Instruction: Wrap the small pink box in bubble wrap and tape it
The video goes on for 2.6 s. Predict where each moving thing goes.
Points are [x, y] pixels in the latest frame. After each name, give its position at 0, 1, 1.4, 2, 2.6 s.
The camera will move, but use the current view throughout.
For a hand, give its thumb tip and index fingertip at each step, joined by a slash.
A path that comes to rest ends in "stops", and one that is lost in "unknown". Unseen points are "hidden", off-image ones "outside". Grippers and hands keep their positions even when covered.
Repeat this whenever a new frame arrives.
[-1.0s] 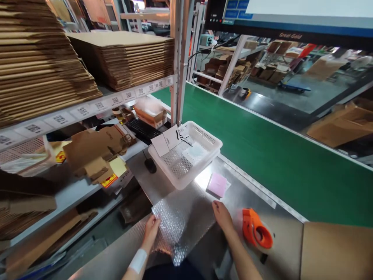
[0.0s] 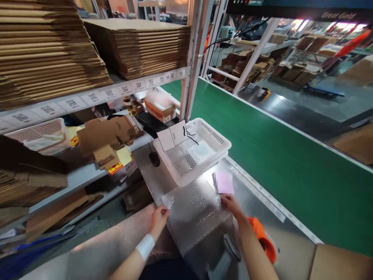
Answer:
clear bubble wrap sheet: [194, 214] [198, 209] [200, 210] [200, 210] [195, 204]
thin black utility knife: [264, 272] [264, 272] [264, 272] [211, 235] [170, 207]
left hand: [170, 209]/[169, 212] [173, 207]/[175, 198] [169, 211]/[173, 201] [165, 208]/[172, 200] [161, 205]/[174, 194]
right hand: [218, 194]/[221, 200] [225, 194]/[223, 194] [274, 258]/[270, 255] unknown

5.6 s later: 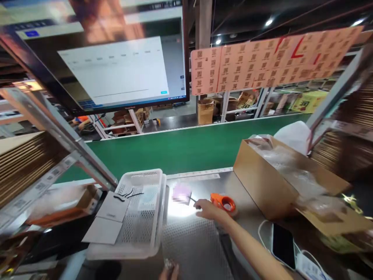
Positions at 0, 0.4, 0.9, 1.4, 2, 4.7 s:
small pink box: [182, 194] [179, 193] [179, 224] [178, 230] [178, 195] [178, 195]
thin black utility knife: [193, 200] [183, 184] [179, 208] [177, 215] [202, 224] hidden
right hand: [198, 213]/[193, 208] [181, 201]/[181, 187] [185, 231]/[178, 212] [182, 240]/[176, 217] [203, 238]/[199, 223] unknown

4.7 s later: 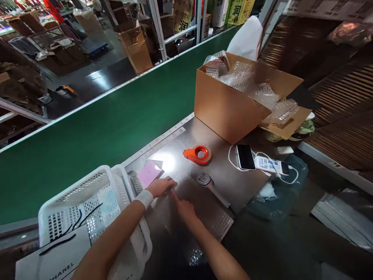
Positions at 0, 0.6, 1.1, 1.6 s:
thin black utility knife: hidden [186, 208] [211, 236] [214, 238]
left hand: [167, 191]/[174, 185] [166, 194]/[174, 184] [165, 195]/[174, 185] [194, 214]/[188, 198]

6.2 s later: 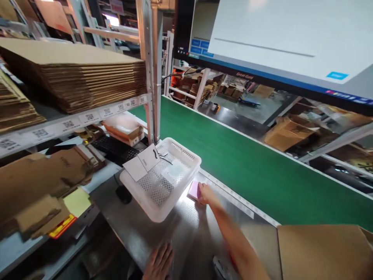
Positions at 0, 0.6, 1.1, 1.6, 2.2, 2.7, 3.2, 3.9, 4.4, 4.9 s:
small pink box: [195, 191] [184, 216] [182, 218] [181, 220] [187, 224] [189, 228] [189, 233] [172, 239] [175, 234] [181, 226]
clear bubble wrap sheet: [181, 241] [181, 241] [181, 241] [181, 241] [198, 232] [210, 236] [208, 242] [170, 269] outside outside
left hand: [163, 276]/[175, 253] outside/[175, 253] outside/[174, 254] outside/[173, 254] [179, 248]/[186, 229] [178, 229]/[190, 215] [176, 230]/[185, 219] [168, 248]/[170, 241] [175, 239]/[175, 231] [174, 242]/[172, 229]
right hand: [198, 200]/[199, 184] [187, 230]/[189, 206] [184, 232]/[188, 208] [183, 230]/[188, 208] [193, 211]/[193, 213] [192, 228]/[187, 219] [190, 221]/[187, 224] [178, 256]/[172, 251] [181, 255]/[176, 241] [185, 241]/[184, 234]

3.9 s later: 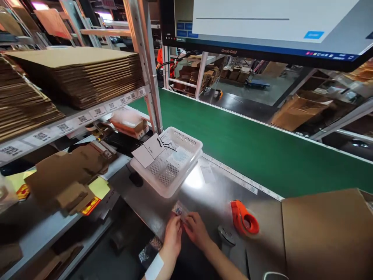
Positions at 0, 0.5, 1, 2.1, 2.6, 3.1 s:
small pink box: [181, 212] [184, 208] [189, 202] [191, 213] [187, 209] [187, 206]
clear bubble wrap sheet: [175, 219] [147, 235] [145, 237] [173, 229] [161, 227] [162, 226]
left hand: [177, 217]/[179, 213] [183, 212]/[184, 206] [184, 214]/[182, 205] [169, 237]/[177, 226] [169, 240]/[180, 225] [171, 242]/[179, 228]
right hand: [187, 224]/[182, 220] [190, 225]/[185, 214] [193, 213]/[192, 209] [184, 233]/[179, 219] [186, 223]/[195, 201] [186, 219]/[194, 199]

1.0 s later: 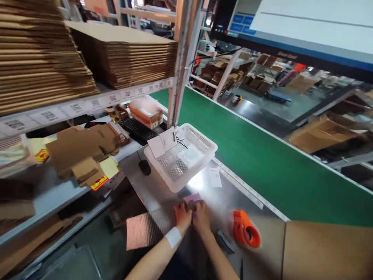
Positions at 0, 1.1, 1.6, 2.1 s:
small pink box: [192, 201] [193, 212] [190, 208] [191, 205]
clear bubble wrap sheet: [157, 226] [179, 221] [177, 218] [178, 217]
left hand: [186, 212]/[185, 202] [167, 230]/[177, 221] [168, 232]/[181, 221] [170, 234]/[179, 223]
right hand: [195, 213]/[195, 208] [184, 230]/[180, 215] [188, 221]/[199, 202] [188, 217]/[198, 199]

